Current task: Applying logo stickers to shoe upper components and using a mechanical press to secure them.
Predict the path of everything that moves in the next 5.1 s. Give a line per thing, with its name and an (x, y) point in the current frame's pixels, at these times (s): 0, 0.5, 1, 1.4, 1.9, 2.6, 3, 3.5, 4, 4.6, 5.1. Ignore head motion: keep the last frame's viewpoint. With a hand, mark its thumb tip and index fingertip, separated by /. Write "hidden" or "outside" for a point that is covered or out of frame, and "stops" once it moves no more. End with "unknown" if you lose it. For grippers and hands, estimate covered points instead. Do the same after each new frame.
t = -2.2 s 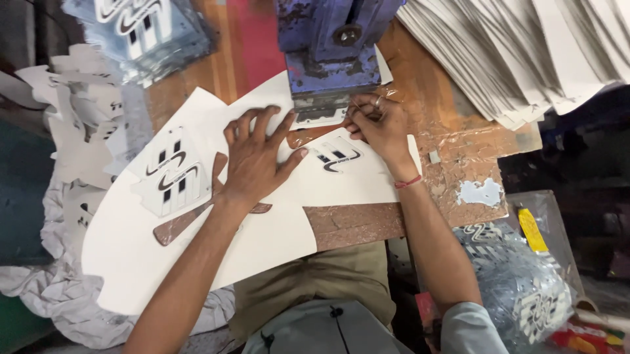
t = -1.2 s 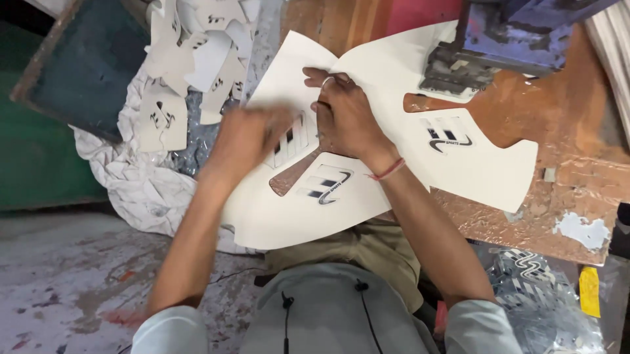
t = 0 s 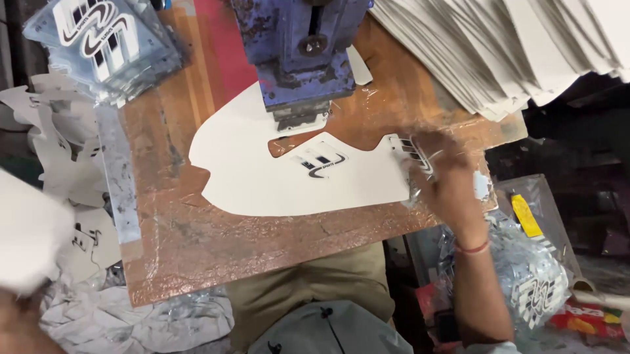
white shoe upper: (251, 162) (253, 164) (151, 260) (119, 262) (123, 275) stops
white shoe upper: hidden hidden hidden (295, 166) (279, 199) (276, 163) (261, 168) (254, 170) (254, 159) stops
clear logo sticker sheet: (415, 159) (457, 173) (457, 173) (457, 173) (457, 173) (457, 173) (457, 189) (294, 122) (302, 116) stops
left hand: (20, 261)/(6, 248) (271, 94)/(261, 79) (149, 202)/(124, 193) (206, 167)/(203, 121) (299, 194)/(268, 132) (288, 145)/(268, 112) (292, 172)/(274, 130) (290, 168)/(272, 129) (295, 162)/(269, 119) stops
right hand: (408, 159)/(411, 141) (544, 103)/(574, 83) outside (373, 229)/(352, 214) (357, 182)/(370, 140) (392, 156)/(410, 133) (472, 203)/(477, 184) (320, 116)/(317, 107) (331, 109)/(331, 98) stops

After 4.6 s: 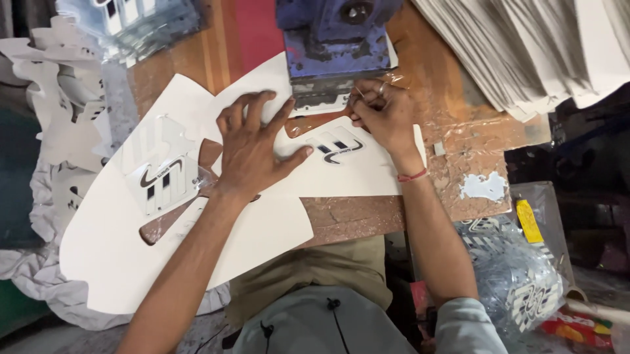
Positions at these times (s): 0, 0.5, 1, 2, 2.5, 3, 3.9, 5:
white shoe upper: (120, 254) (120, 254) (127, 267) (162, 262) (34, 152) hidden hidden hidden
white shoe upper: (276, 143) (275, 145) (252, 149) (252, 149) (252, 149) (252, 149) (252, 149) (133, 250)
clear logo sticker sheet: (321, 104) (322, 106) (167, 168) stops
clear logo sticker sheet: hidden hidden hidden hidden hidden hidden (171, 75) (462, 181)
left hand: (311, 151)/(289, 103) (310, 154)/(288, 105) (144, 159)/(113, 154) (214, 183)/(189, 141) (19, 200)/(15, 190) unknown
right hand: (358, 98)/(355, 85) (353, 100)/(353, 86) (368, 163)/(372, 153) (417, 253)/(402, 245) (326, 248)/(319, 232) (371, 198)/(374, 190) (381, 200)/(387, 187) unknown

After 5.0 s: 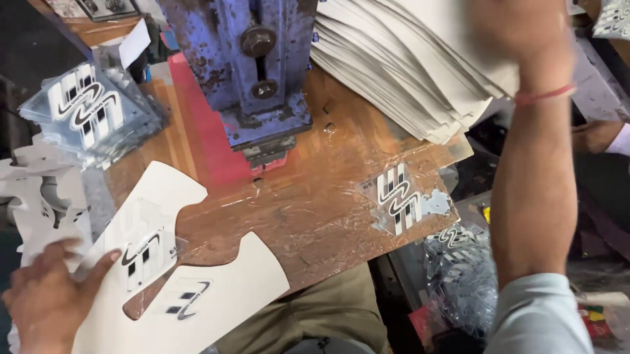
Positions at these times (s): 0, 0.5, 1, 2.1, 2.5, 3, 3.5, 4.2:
white shoe upper: (113, 329) (98, 323) stops
white shoe upper: hidden (249, 242) (245, 221) (238, 199) (233, 207) (231, 198) (229, 195) (227, 195)
clear logo sticker sheet: (399, 200) (399, 200) (399, 200) (412, 193) (272, 160) (274, 155) (270, 155) (268, 153)
left hand: (118, 255)/(74, 250) (201, 195)/(220, 170) (265, 204)/(230, 156) (266, 204)/(248, 168) (265, 206)/(244, 170) (268, 197)/(242, 162) (265, 196)/(240, 160) (246, 193)/(225, 158)

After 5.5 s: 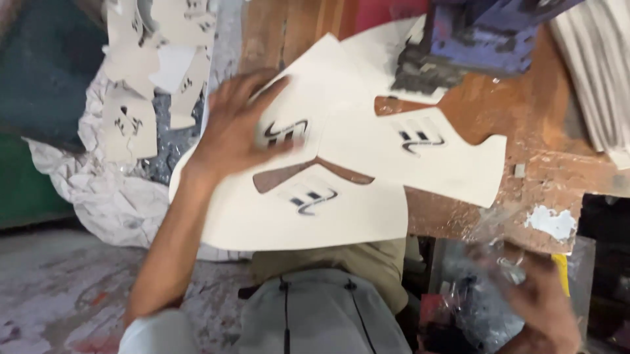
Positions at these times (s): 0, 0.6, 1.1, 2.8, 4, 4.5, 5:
white shoe upper: (234, 202) (86, 45) hidden hidden hidden hidden hidden
white shoe upper: (362, 103) (362, 103) (362, 103) (240, 190) (225, 178) stops
white shoe upper: hidden hidden hidden hidden (385, 184) (380, 118) (385, 120)
clear logo sticker sheet: hidden hidden hidden hidden (563, 195) (563, 195) (577, 231)
left hand: (290, 145)/(280, 85) (73, 104)/(81, 99) outside (294, 103)/(252, 47) (395, 174)/(385, 102) (402, 97)/(374, 31) (393, 131)/(394, 88)
right hand: (473, 275)/(464, 260) (349, 249)/(341, 228) (452, 195)/(458, 193) unknown

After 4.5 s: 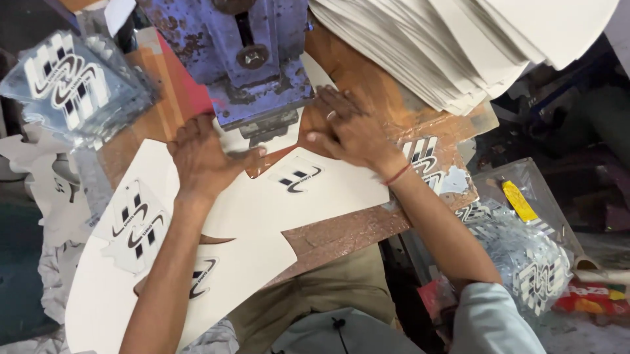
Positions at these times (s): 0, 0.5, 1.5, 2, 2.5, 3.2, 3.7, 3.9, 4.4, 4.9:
white shoe upper: (110, 310) (110, 310) (110, 310) (110, 310) (110, 310) (110, 334) (149, 339) (150, 344) (134, 343) outside
white shoe upper: (234, 192) (235, 193) (228, 189) (227, 191) (229, 188) (210, 191) stops
clear logo sticker sheet: (136, 226) (136, 226) (136, 226) (136, 226) (136, 226) (136, 226) (160, 239) (172, 254) (258, 291) (412, 147)
clear logo sticker sheet: (421, 165) (465, 183) (268, 140) stops
left hand: (261, 156)/(209, 120) (263, 190)/(243, 157) (264, 186)/(224, 147) (264, 184)/(231, 149) (263, 186)/(230, 149) (135, 202)/(100, 181) (152, 231)/(127, 228) (165, 272)/(171, 262) (243, 287)/(237, 271) (57, 321)/(49, 308)
right hand: (307, 137)/(318, 98) (475, 190)/(475, 182) (294, 133)/(297, 122) (294, 131)/(296, 116) (293, 131)/(293, 120) (318, 186)/(316, 174) (193, 222)/(164, 205) (180, 215)/(154, 197) (256, 288)/(231, 255) (417, 149)/(427, 139)

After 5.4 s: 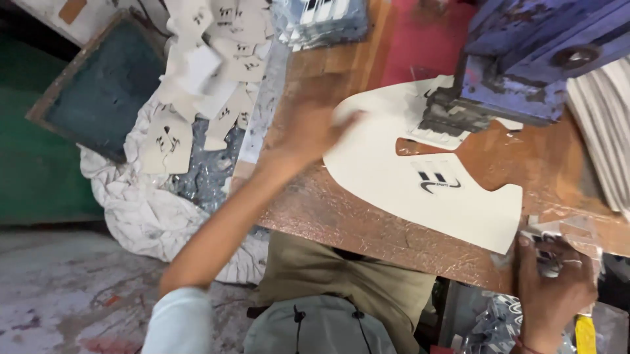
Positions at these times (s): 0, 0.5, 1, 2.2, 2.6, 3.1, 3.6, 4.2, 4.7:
white shoe upper: (372, 149) (326, 180) (258, 205) (232, 188) stops
white shoe upper: hidden hidden hidden (385, 169) (388, 153) (385, 161) (376, 153) (388, 156) (388, 152)
clear logo sticker sheet: (551, 246) (557, 259) (565, 260) (565, 260) (565, 260) (616, 300) (416, 144) (433, 137) (430, 136)
left hand: (352, 115)/(345, 80) (358, 110)/(350, 83) (285, 146)/(259, 114) (410, 153)/(415, 91) (425, 141)/(412, 78) (411, 182)/(415, 136) (411, 178)/(414, 134) (417, 173)/(417, 124) (416, 173)/(417, 124)
right hand: (527, 245)/(537, 253) (615, 264)/outside unknown

